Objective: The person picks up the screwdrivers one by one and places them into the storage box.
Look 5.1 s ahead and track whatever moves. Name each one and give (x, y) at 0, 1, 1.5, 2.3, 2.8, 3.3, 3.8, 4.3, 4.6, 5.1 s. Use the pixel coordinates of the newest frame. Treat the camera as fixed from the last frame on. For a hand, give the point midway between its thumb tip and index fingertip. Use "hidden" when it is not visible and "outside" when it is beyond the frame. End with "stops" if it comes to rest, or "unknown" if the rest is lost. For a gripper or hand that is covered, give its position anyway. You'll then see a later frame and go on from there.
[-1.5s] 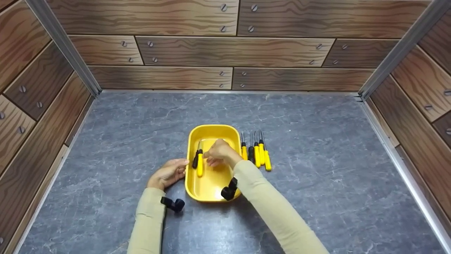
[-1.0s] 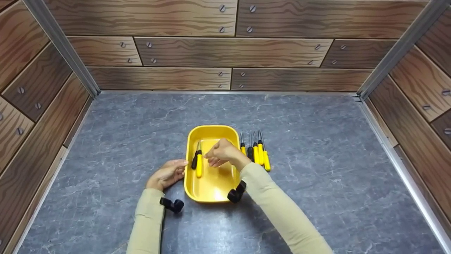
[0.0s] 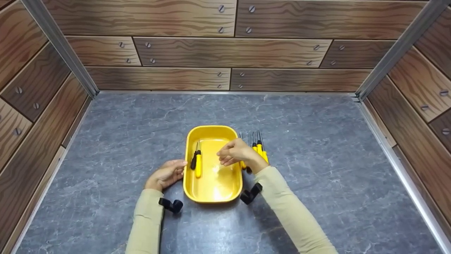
right hand: (225, 157) (241, 153) (245, 153) (251, 157) (259, 158) (266, 157) (270, 158) (272, 161) stops

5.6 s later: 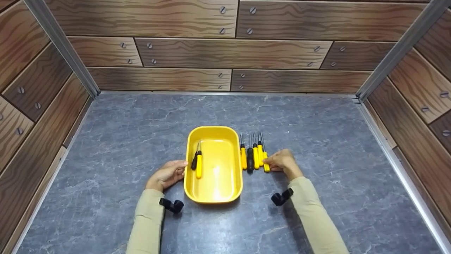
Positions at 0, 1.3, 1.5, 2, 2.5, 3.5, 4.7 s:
long screwdriver with all-yellow handle: (266, 155) (266, 154) (266, 154) (266, 153) (264, 153) (255, 151) (243, 151)
right hand: (270, 163) (271, 163) (270, 163) (270, 163) (269, 162) (262, 162) (249, 162)

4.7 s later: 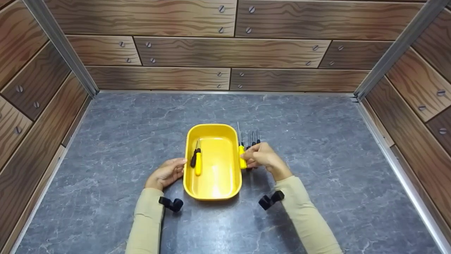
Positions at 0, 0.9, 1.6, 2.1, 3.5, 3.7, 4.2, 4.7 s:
long screwdriver with all-yellow handle: (242, 150) (230, 152) (225, 153) (221, 154) (210, 156) (209, 156) (209, 157) (206, 159)
right hand: (248, 160) (238, 164) (232, 165) (229, 166) (218, 167) (217, 168) (216, 168) (214, 169)

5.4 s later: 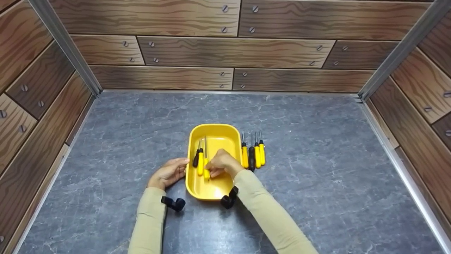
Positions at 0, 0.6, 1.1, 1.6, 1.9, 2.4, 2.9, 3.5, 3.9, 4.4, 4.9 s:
right hand: (214, 170) (215, 169) (216, 168) (217, 167) (216, 167) (220, 167) (223, 163) (229, 161) (233, 159) (238, 158) (243, 158)

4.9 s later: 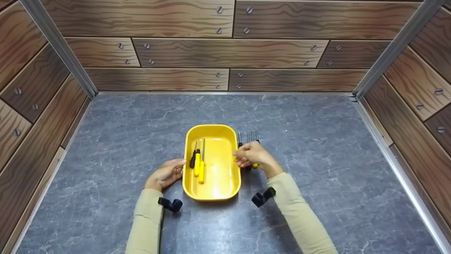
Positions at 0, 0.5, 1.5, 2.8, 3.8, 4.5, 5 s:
right hand: (240, 158) (246, 158) (258, 158) (265, 157) stops

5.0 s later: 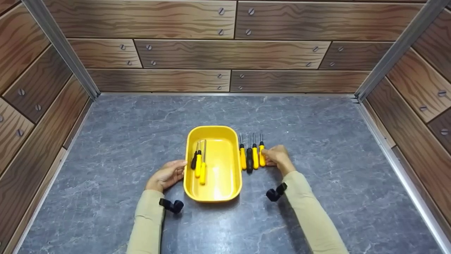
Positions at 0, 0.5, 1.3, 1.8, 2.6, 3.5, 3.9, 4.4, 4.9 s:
yellow screwdriver with black collar: (261, 149) (263, 149) (261, 147) (257, 146) (254, 144) (249, 142) (246, 142) (242, 142) (238, 142)
right hand: (268, 156) (269, 156) (266, 155) (263, 154) (261, 153) (255, 151) (253, 151) (248, 152) (245, 152)

